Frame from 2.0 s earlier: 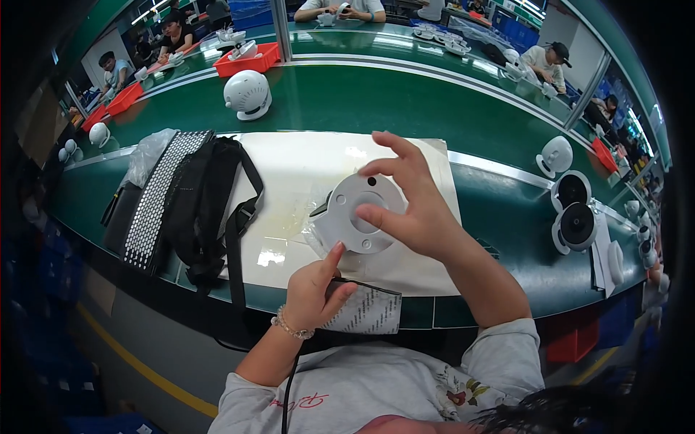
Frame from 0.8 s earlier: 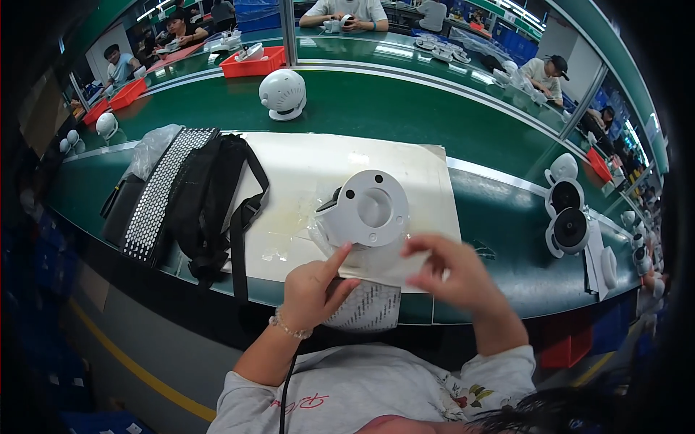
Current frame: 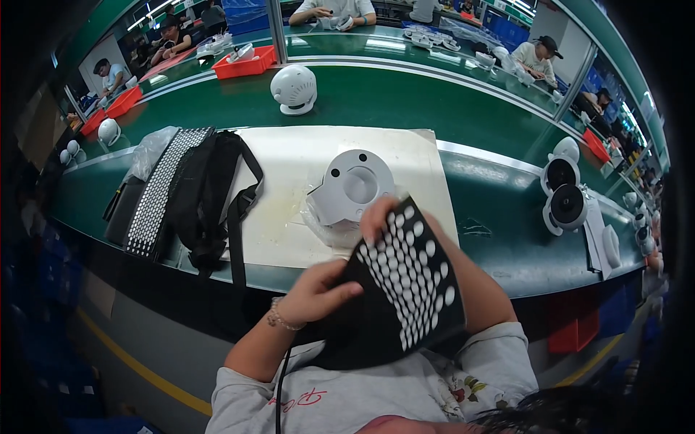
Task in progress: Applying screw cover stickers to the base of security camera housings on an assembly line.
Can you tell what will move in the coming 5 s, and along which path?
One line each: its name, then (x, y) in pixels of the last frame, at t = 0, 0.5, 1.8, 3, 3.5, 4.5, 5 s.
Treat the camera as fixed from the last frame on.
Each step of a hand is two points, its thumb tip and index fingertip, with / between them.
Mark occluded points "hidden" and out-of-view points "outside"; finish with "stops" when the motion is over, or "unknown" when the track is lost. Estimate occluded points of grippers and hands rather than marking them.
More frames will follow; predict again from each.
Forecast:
black sticker sheet: (393, 291) (346, 243) (340, 252) (342, 288) (347, 287) (362, 282) (367, 270)
white camera housing: (352, 190) (352, 190) (352, 190) (352, 190) (352, 190) (341, 183) (341, 178)
left hand: (356, 294)/(361, 275) (313, 251)/(308, 252) (304, 261)/(305, 256) (320, 273)/(312, 267) (330, 269)/(322, 268) (347, 264)/(350, 252) (350, 262)/(350, 248)
right hand: (399, 213)/(380, 217) (424, 250)/(429, 216) (397, 217)/(395, 186) (356, 265)/(346, 244) (369, 263)/(368, 255) (370, 225)/(367, 202) (393, 197)/(392, 191)

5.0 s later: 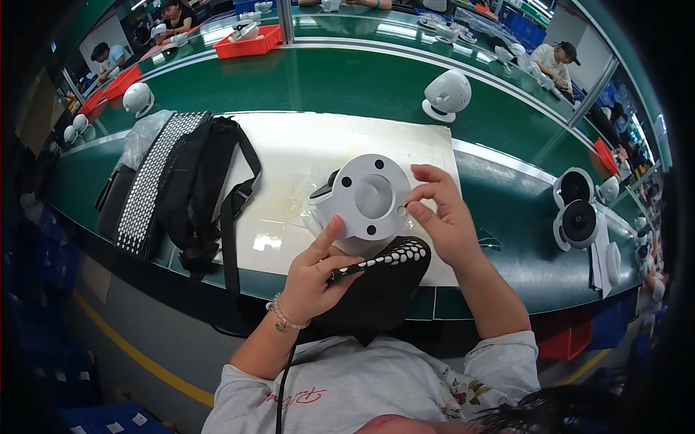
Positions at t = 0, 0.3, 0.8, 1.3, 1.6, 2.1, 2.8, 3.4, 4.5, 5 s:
black sticker sheet: (375, 284) (377, 285) (379, 283) (377, 282) (378, 280) (376, 286) (373, 290) (356, 309) (364, 296) (373, 290)
white camera housing: (363, 200) (365, 199) (365, 194) (431, 62) (519, 142) stops
white camera housing: (447, 94) (447, 94) (447, 94) (447, 94) (447, 94) (499, 108) (350, 198) (352, 196) stops
left hand: (356, 273)/(358, 260) (354, 271)/(354, 258) (353, 275)/(354, 262) (350, 284)/(354, 270) (345, 287)/(350, 270) (353, 278)/(356, 267) (357, 273)/(355, 261) (351, 273)/(350, 263) (352, 272)/(345, 261) (357, 270)/(347, 261)
right hand: (411, 208)/(410, 200) (408, 218)/(405, 210) (399, 200)/(390, 197) (406, 123)/(408, 122) (433, 130)/(442, 125) (483, 138)/(490, 132) (386, 172)/(383, 154) (366, 273)/(363, 268) (376, 219)/(377, 190) (388, 156)/(383, 113)

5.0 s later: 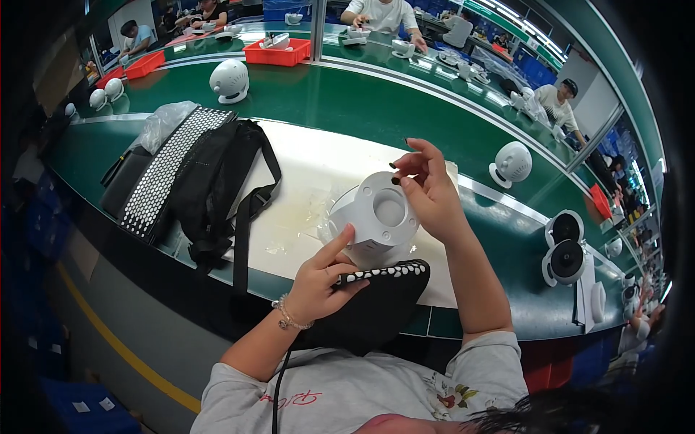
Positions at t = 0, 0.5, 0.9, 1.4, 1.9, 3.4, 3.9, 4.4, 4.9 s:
white camera housing: (375, 215) (373, 218) (358, 224) (357, 222) (365, 222) (392, 209) (472, 137) (536, 175) (536, 175)
left hand: (361, 282)/(354, 272) (362, 281)/(356, 271) (362, 284)/(355, 273) (363, 284)/(355, 275) (365, 282)/(354, 272) (359, 283)/(349, 274) (360, 287)/(350, 278) (347, 284)/(337, 279) (346, 282)/(332, 278)
right hand: (404, 183)/(406, 143) (400, 190)/(403, 148) (386, 190)/(373, 161) (397, 226)/(397, 219) (400, 253)/(401, 242) (416, 231)/(412, 218) (447, 167)/(448, 160) (484, 213)/(498, 213) (536, 230)/(549, 239)

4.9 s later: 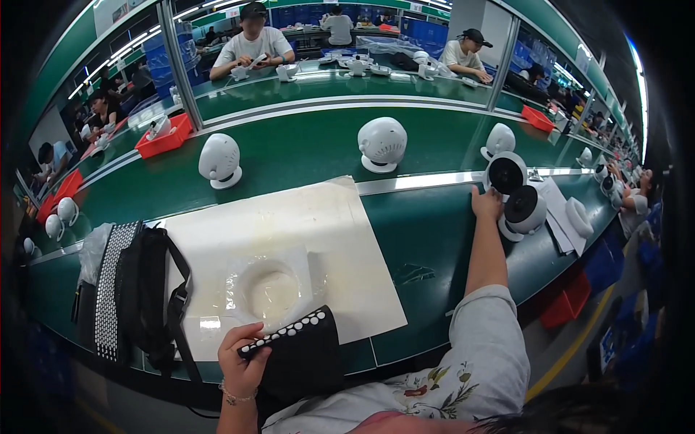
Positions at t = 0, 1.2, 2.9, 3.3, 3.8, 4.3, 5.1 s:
black sticker sheet: (302, 352) (295, 355) (287, 357) (295, 355) (293, 355) (291, 356) (291, 362)
white camera housing: (505, 175) (250, 283) (250, 283) (250, 283) (241, 286) (241, 292) (241, 282)
right hand: (475, 188)/(494, 188) (280, 281)/(271, 260) (306, 330)/(291, 332) (272, 241)/(277, 178) (275, 262)/(231, 244) (241, 260)/(221, 227) (257, 306)/(259, 299)

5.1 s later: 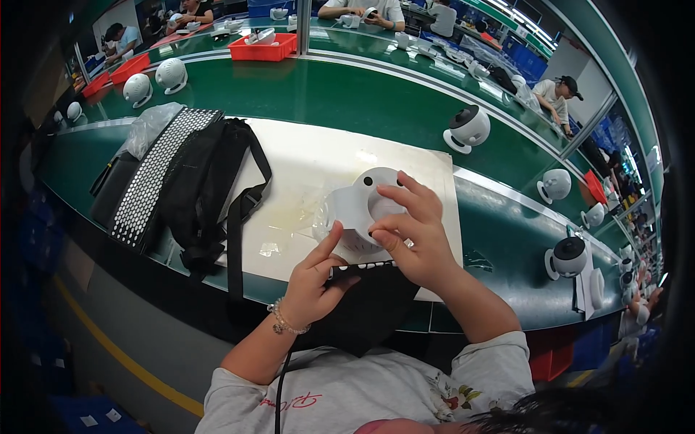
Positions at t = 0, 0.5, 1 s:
right hand: (377, 238)/(378, 232) (361, 279)/(362, 260) (409, 235)/(410, 231)

